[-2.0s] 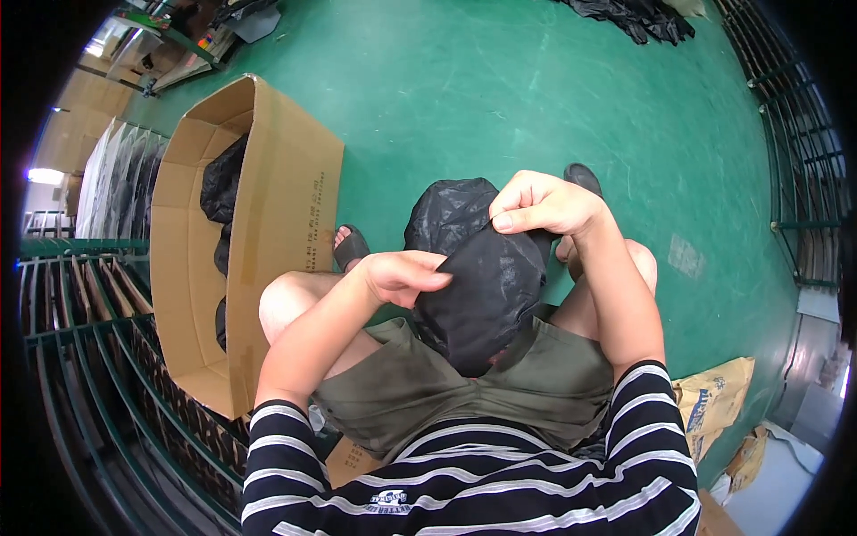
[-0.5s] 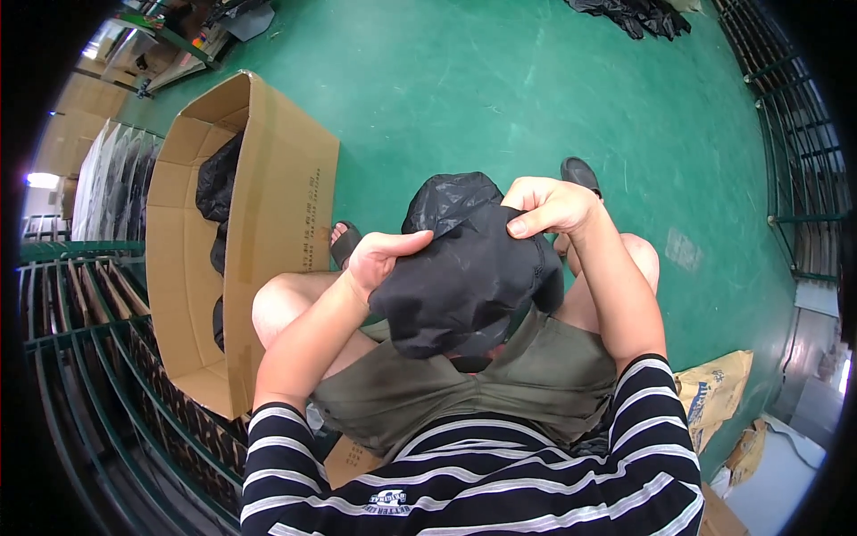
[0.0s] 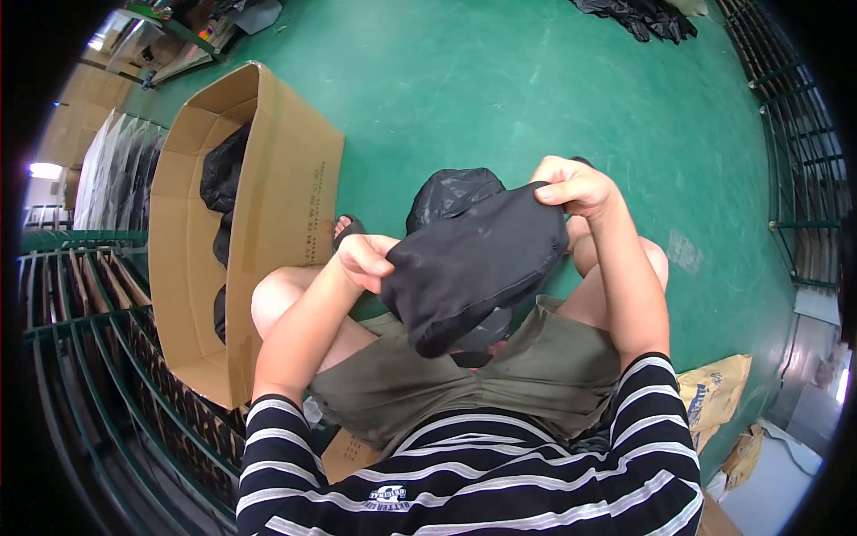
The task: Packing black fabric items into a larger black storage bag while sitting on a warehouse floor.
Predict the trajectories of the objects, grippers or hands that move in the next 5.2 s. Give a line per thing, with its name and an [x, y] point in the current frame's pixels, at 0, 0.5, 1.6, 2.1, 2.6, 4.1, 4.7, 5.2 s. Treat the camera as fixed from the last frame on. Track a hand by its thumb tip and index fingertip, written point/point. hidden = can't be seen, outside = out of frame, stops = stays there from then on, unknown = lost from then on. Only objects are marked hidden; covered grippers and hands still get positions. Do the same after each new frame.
black fabric cover: [474, 265] [456, 382] [461, 201] [469, 244] stops
left hand: [367, 262]/[433, 269] [392, 298]/[384, 302] [414, 180]/[427, 186] [421, 257]/[420, 261] [417, 285]/[417, 288] [445, 315]/[440, 320] [447, 324]/[448, 334] [463, 329]/[456, 342]
right hand: [542, 196]/[528, 213] [529, 358]/[501, 342] [514, 183]/[508, 185] [516, 254]/[521, 256] [517, 272]/[520, 274] [503, 317]/[503, 321] [503, 317]/[508, 325] [500, 324]/[507, 325]

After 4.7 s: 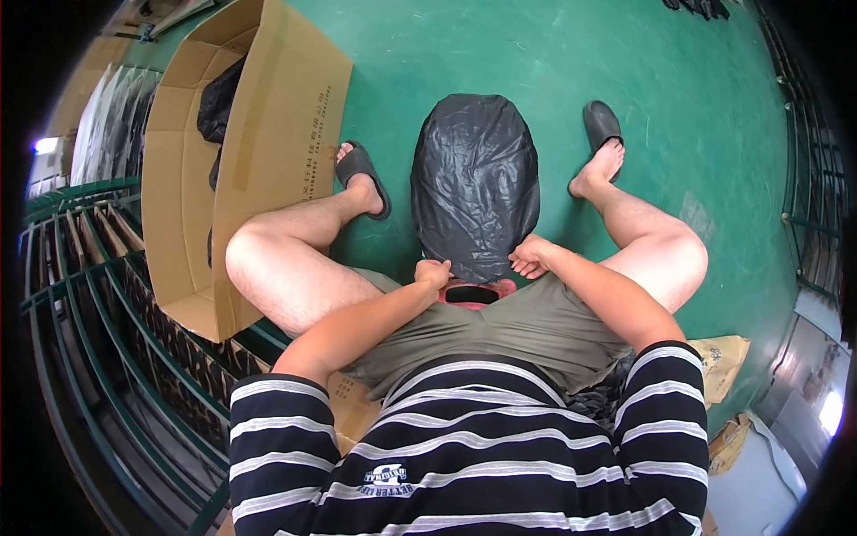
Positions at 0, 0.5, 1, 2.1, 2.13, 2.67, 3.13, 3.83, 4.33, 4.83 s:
black fabric cover: [474, 188] [473, 184] [476, 182] [473, 176] [473, 176] [472, 174] [469, 177] [463, 169] stops
left hand: [447, 260]/[447, 271] [462, 267]/[454, 280] [471, 236]/[477, 184] [447, 259]/[474, 214] [446, 259]/[473, 214] [447, 258]/[474, 210] [521, 157]/[520, 121] [505, 265]/[516, 228] [453, 154]/[433, 130] [451, 228]/[420, 170]
right hand: [505, 258]/[510, 266] [502, 264]/[509, 267] [512, 260]/[521, 261] [499, 274]/[493, 263] [497, 274]/[492, 264] [482, 270]/[493, 270] [485, 267]/[491, 268] [475, 154]/[488, 130] [476, 167]/[495, 138] [477, 250]/[496, 208]

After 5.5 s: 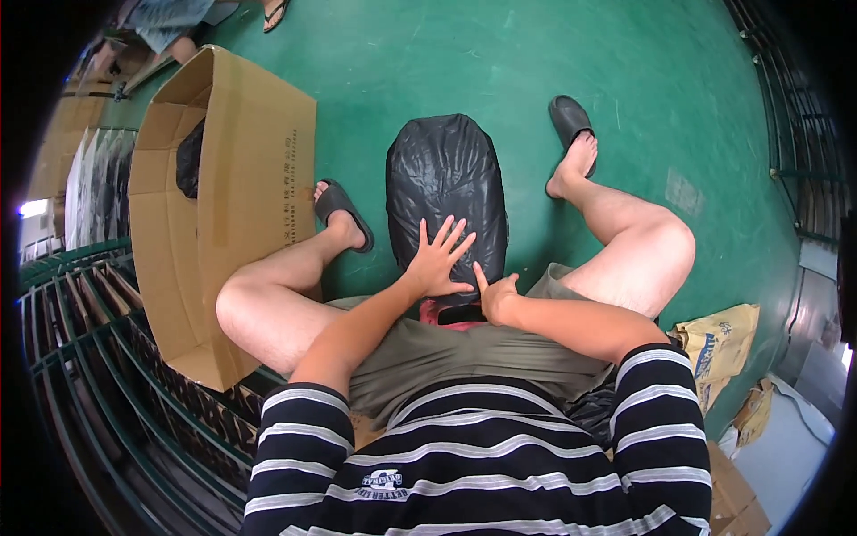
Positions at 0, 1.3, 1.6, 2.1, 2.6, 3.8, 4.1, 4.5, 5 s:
black fabric cover: hidden hidden hidden hidden hidden [595, 312] [589, 309] [634, 295] outside
left hand: [470, 288]/[475, 235] [459, 300]/[482, 271] [459, 296]/[483, 277] [459, 296]/[483, 279] [459, 295]/[480, 279] [436, 287]/[445, 272] [445, 299]/[462, 275] [459, 299]/[480, 268] [354, 25]/[410, 24]
right hand: [492, 315]/[478, 274] [446, 158]/[446, 133] [440, 123]/[451, 99] [418, 224]/[399, 204] [413, 263]/[401, 245] [583, 313]/[585, 314] [575, 295]/[586, 297] [650, 291]/[652, 294] [470, 67]/[439, 28]

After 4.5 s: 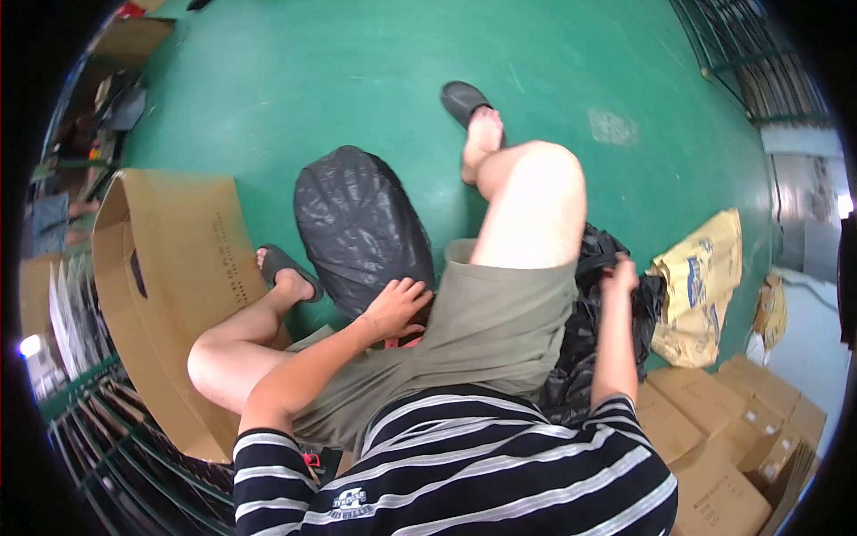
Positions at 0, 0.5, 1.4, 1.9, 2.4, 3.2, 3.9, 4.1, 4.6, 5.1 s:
black fabric cover: [603, 261] [296, 37] [192, 215] [287, 133] [270, 118] [240, 135] [259, 168] [256, 157] [224, 148] [219, 160]
left hand: [421, 329]/[431, 294] [212, 136]/[260, 109] [184, 235]/[214, 223] [228, 152]/[246, 142] [196, 146]/[254, 141] [166, 216]/[202, 182] [241, 213]/[237, 185] [201, 173]/[190, 182] [188, 150]/[179, 155] [206, 158]/[187, 172]
right hand: [618, 252]/[620, 254] [303, 147]/[261, 123] [252, 136]/[260, 138] [275, 67]/[257, 74] [302, 41]/[285, 32] [323, 30]/[287, 71] [310, 135]/[302, 130] [285, 120]/[272, 117] [246, 197]/[263, 181] [239, 130]/[227, 121]

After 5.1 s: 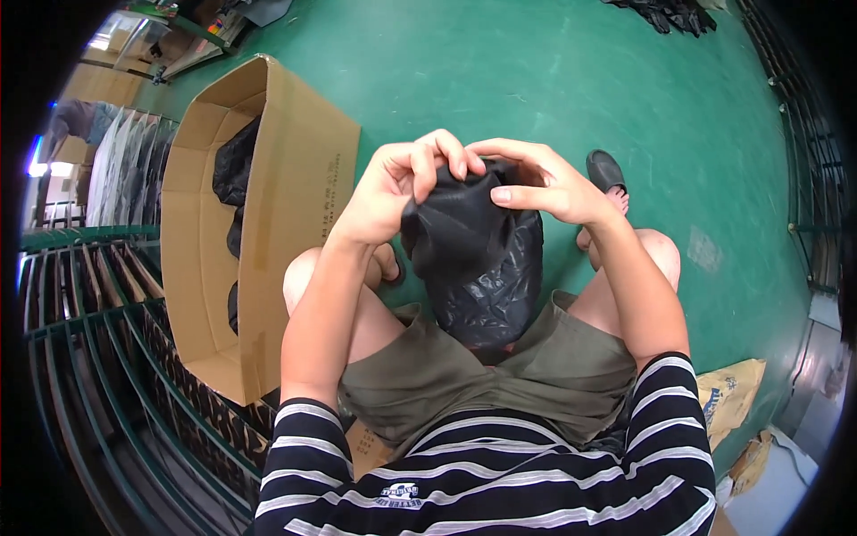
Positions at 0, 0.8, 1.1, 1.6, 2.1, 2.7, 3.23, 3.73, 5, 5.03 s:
black fabric cover: [459, 218] [469, 193] [485, 210] [463, 185] [464, 201] [454, 190] [485, 229] [513, 200] [494, 217] [498, 217]
left hand: [456, 216]/[415, 208] [445, 139]/[461, 146] [438, 169]/[455, 181] [418, 117]/[449, 132] [388, 126]/[421, 138] [372, 120]/[403, 125] [449, 181]/[481, 181] [408, 220]/[458, 188] [419, 160]/[466, 174] [424, 163]/[469, 178]
right hand: [497, 200]/[467, 159] [509, 155]/[510, 171] [522, 156]/[514, 180] [514, 139]/[516, 139] [543, 231]/[515, 213] [557, 209]/[556, 210] [558, 247]/[536, 224] [584, 147]/[561, 132] [585, 144]/[576, 147] [592, 151]/[582, 155]

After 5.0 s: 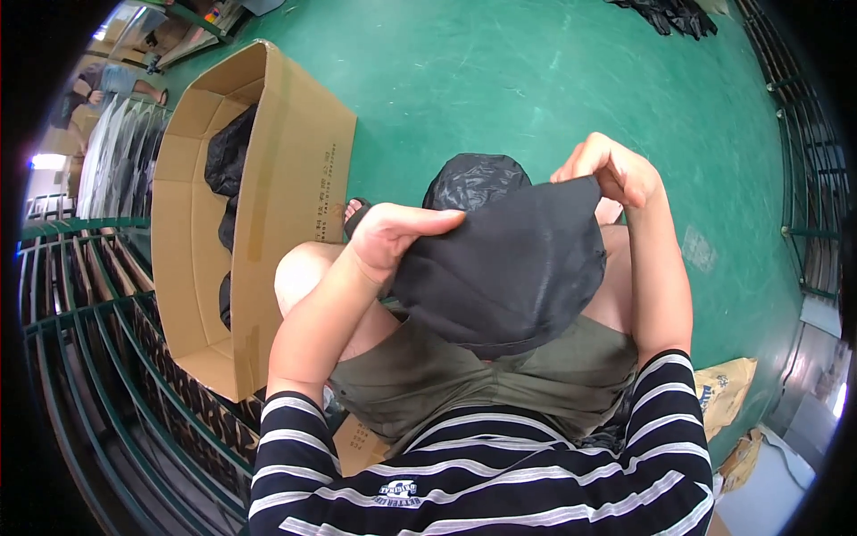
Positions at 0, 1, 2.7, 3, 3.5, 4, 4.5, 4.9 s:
black fabric cover: [502, 265] [516, 213] [477, 191] [486, 211] [483, 217] [484, 214] [490, 206] [492, 203]
left hand: [427, 205]/[475, 226] [406, 195]/[466, 220] [419, 175]/[417, 178] [427, 200]/[431, 206] [425, 220]/[430, 226] [429, 221]/[429, 237] [436, 217]/[433, 231] [437, 217]/[433, 228]
right hand: [604, 199]/[590, 195] [579, 144]/[593, 155] [533, 187]/[543, 180] [544, 211]/[554, 196] [540, 234]/[541, 225] [534, 237]/[536, 230] [549, 206]/[554, 195] [494, 235]/[496, 232]

